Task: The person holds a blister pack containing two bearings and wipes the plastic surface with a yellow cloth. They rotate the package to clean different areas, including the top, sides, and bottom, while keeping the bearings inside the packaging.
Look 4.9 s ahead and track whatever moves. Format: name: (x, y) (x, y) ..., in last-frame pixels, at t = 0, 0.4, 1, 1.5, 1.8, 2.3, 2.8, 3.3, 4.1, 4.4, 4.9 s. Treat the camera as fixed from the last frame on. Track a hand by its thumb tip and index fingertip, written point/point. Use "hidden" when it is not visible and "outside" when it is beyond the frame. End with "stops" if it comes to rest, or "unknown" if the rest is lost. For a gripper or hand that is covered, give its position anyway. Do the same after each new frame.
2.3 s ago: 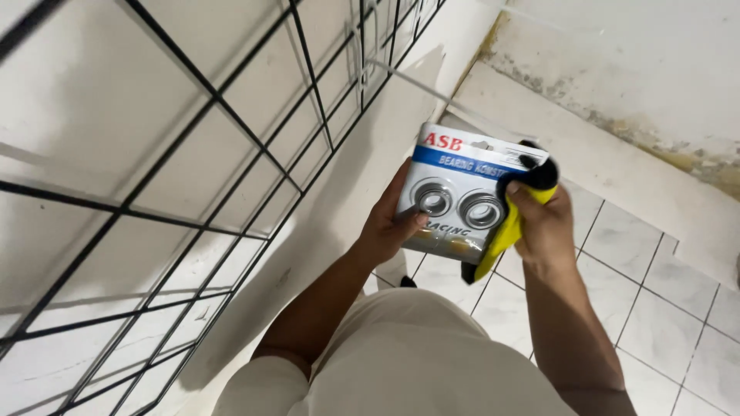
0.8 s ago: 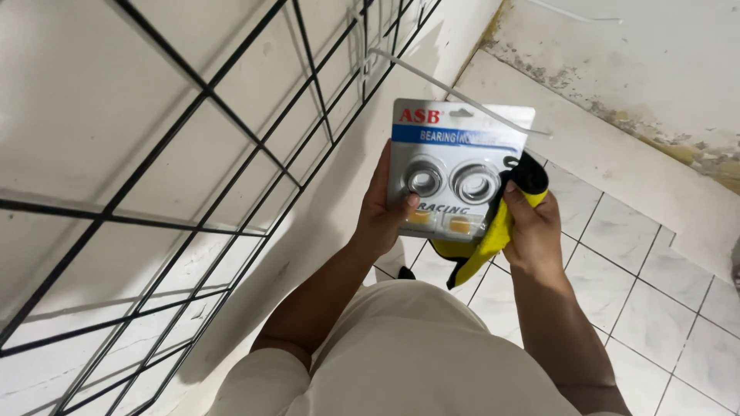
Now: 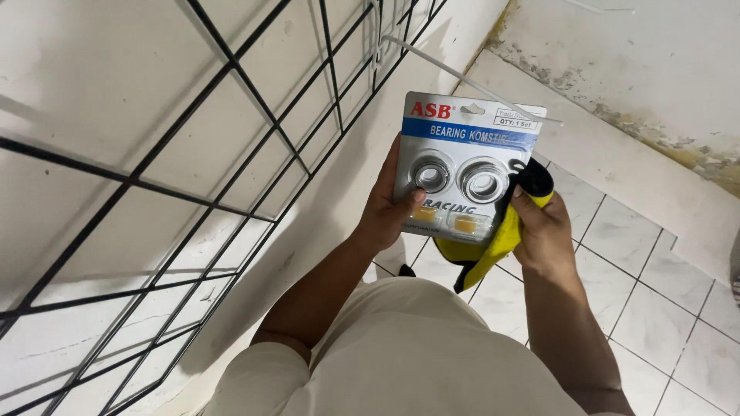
ASB bearing blister pack: (464, 169) (466, 171) (462, 171) (460, 166) (457, 149) (487, 142) (477, 190) (467, 167) (473, 137) stops
yellow cloth with black trim: (503, 230) (508, 222) (495, 232) (494, 234) (480, 244) (536, 217) (565, 180) (555, 190) (509, 193) (515, 187) (503, 188)
left hand: (421, 191)/(397, 132) (428, 202)/(401, 139) (426, 202)/(397, 142) (429, 199)/(394, 142) (429, 189)/(389, 137) (396, 175)/(421, 161) (434, 216)/(435, 211) (433, 205)/(434, 180) (447, 188)/(448, 176) (453, 187)/(451, 180) (456, 192)/(451, 183)
right hand: (513, 190)/(511, 182) (521, 180)/(515, 173) (487, 210)/(494, 192) (507, 200)/(507, 190) (498, 209)/(500, 201) (559, 185)/(562, 173) (544, 165)/(545, 164) (549, 172)/(548, 152) (514, 171)/(513, 166) (519, 164)/(519, 160) (486, 173)/(503, 161)

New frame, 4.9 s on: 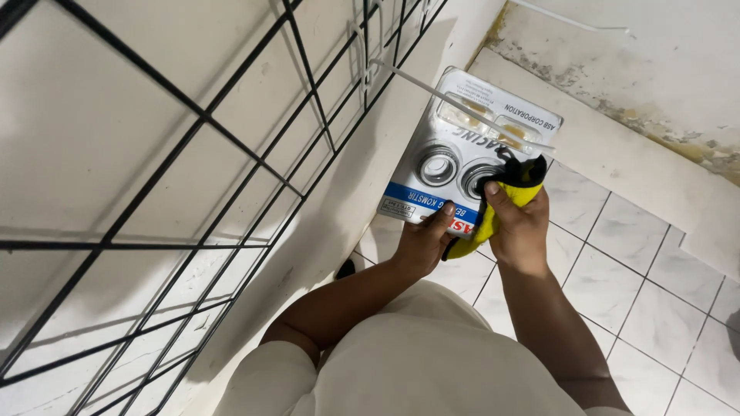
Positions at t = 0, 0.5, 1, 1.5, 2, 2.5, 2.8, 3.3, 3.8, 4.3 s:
ASB bearing blister pack: (468, 151) (463, 150) (469, 155) (470, 157) (474, 161) (474, 162) (474, 163) (475, 164) (472, 166) (467, 161)
left hand: (453, 204)/(449, 195) (445, 205)/(444, 191) (448, 209)/(446, 198) (455, 214)/(451, 205) (459, 219)/(455, 211) (462, 223)/(460, 208) (460, 222)/(458, 205) (459, 225)/(460, 208) (457, 225)/(456, 212) (445, 221)/(439, 203)
right hand: (483, 186)/(500, 173) (501, 196)/(497, 179) (464, 203)/(497, 168) (499, 185)/(508, 176) (478, 195)/(507, 173) (487, 191)/(509, 170) (480, 198)/(506, 167) (490, 190)/(507, 173) (470, 204)/(504, 170) (476, 214)/(499, 179)

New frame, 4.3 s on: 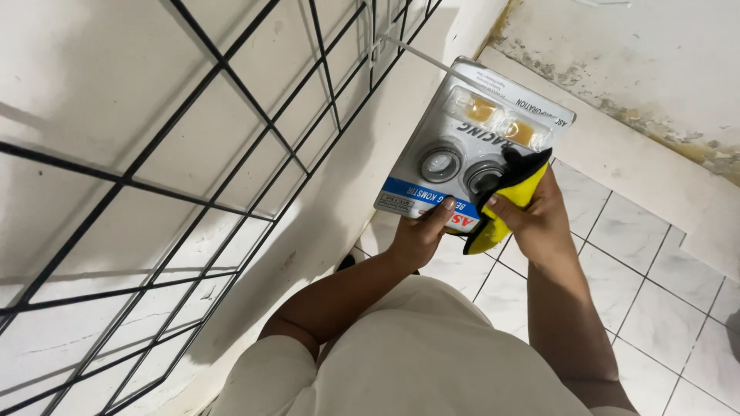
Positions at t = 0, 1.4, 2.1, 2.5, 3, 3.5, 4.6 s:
left hand: (450, 206)/(445, 188) (461, 216)/(453, 192) (455, 204)/(452, 191) (465, 212)/(463, 198) (463, 215)/(464, 203) (461, 214)/(464, 207) (459, 217)/(454, 204)
right hand: (482, 198)/(505, 163) (514, 178)/(516, 169) (492, 194)/(507, 168) (471, 190)/(510, 158) (492, 176)/(510, 160) (487, 183)/(517, 154) (513, 176)/(528, 165)

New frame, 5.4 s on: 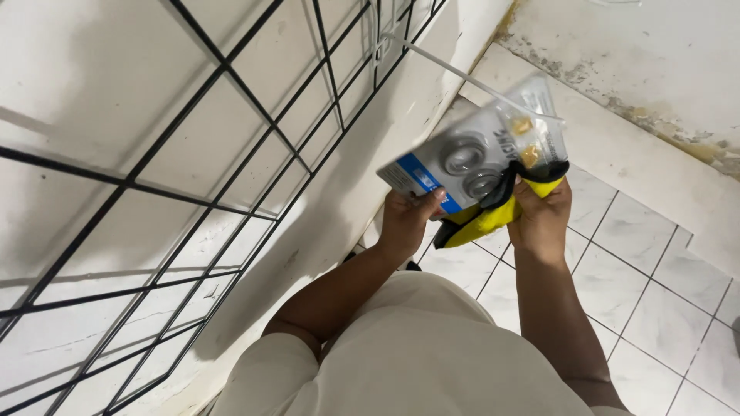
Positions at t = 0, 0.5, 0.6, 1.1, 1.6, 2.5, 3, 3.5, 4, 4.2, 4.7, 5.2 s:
ASB bearing blister pack: (480, 154) (472, 174) (473, 174) (470, 171) (476, 155) (477, 138) (481, 141) (477, 153) (485, 137) (490, 133) stops
yellow cloth with black trim: (502, 206) (525, 229) (534, 220) (522, 217) (493, 236) (484, 226) (515, 219) (538, 210) (509, 221) stops
left hand: (442, 198)/(433, 179) (428, 197)/(416, 166) (432, 198)/(419, 169) (428, 185)/(416, 164) (426, 173)/(420, 142) (410, 150)/(426, 131) (412, 152)/(427, 134) (417, 160)/(430, 147) (432, 166)/(438, 128) (445, 193)/(441, 142) (446, 213)/(441, 147) (456, 209)/(443, 144)
right hand: (515, 176)/(528, 164) (545, 207)/(538, 199) (562, 201)/(552, 188) (529, 187)/(531, 187) (527, 204)/(531, 200) (489, 224)/(499, 218) (537, 204)/(534, 193) (553, 186)/(561, 174) (537, 195)/(543, 186) (532, 194)/(534, 182) stops

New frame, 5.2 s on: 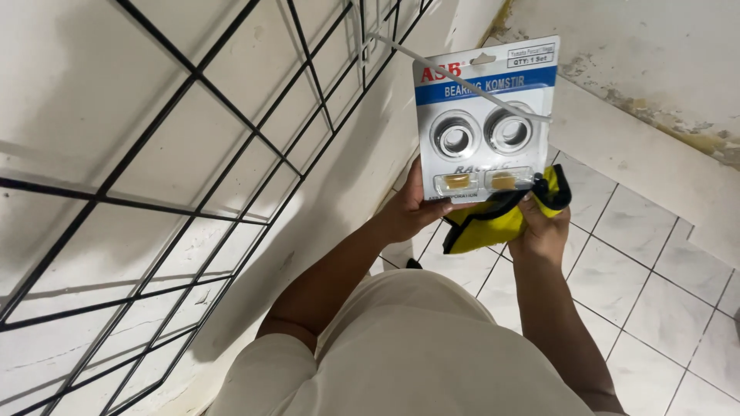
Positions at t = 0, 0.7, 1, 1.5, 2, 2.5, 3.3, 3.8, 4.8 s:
ASB bearing blister pack: (484, 124) (495, 141) (500, 140) (499, 144) (503, 149) (488, 136) (492, 133) (506, 142) (493, 139)
yellow cloth with black trim: (506, 215) (598, 168) (529, 202) (520, 210) (521, 207) (566, 192) (503, 191) (514, 198) (489, 193)
left hand: (451, 206)/(437, 140) (443, 210)/(444, 156) (445, 204)/(444, 156) (446, 213)/(443, 153) (447, 214)/(443, 152) (439, 208)/(433, 147) (445, 200)/(435, 142) (442, 204)/(438, 153) (444, 202)/(434, 150)
right hand: (526, 195)/(536, 181) (630, 181)/(601, 152) (517, 188)/(541, 161) (513, 189)/(531, 167) (503, 191)/(532, 165) (575, 196)/(605, 176) (469, 214)/(480, 181) (446, 221)/(446, 189) (471, 215)/(473, 183)

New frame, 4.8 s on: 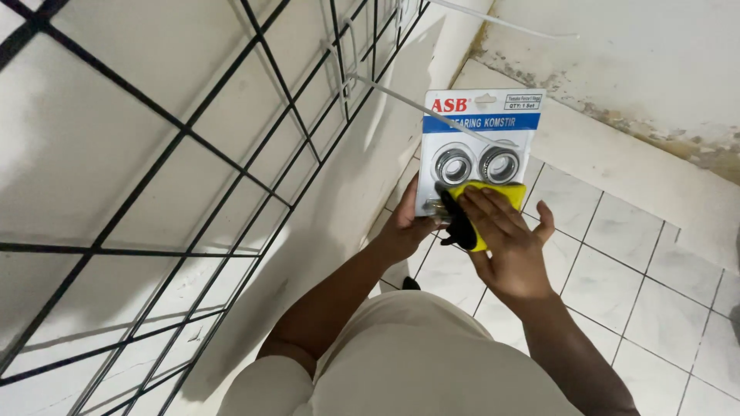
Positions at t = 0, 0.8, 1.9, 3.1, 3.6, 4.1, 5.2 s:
ASB bearing blister pack: (479, 157) (475, 162) (467, 164) (459, 158) (467, 171) (470, 178) (450, 149)
yellow cloth with black trim: (478, 213) (483, 217) (494, 227) (502, 220) (516, 215) (524, 208) (489, 243)
left hand: (436, 221)/(423, 170) (436, 223)/(420, 172) (430, 226)/(415, 172) (424, 222)/(412, 169) (425, 230)/(417, 174) (424, 231)/(417, 178) (414, 216)/(396, 162)
right hand: (462, 235)/(462, 204) (471, 235)/(472, 212) (505, 234)/(503, 200) (509, 227)/(519, 186) (528, 213)/(535, 185) (532, 211)/(543, 176) (504, 255)/(505, 222)

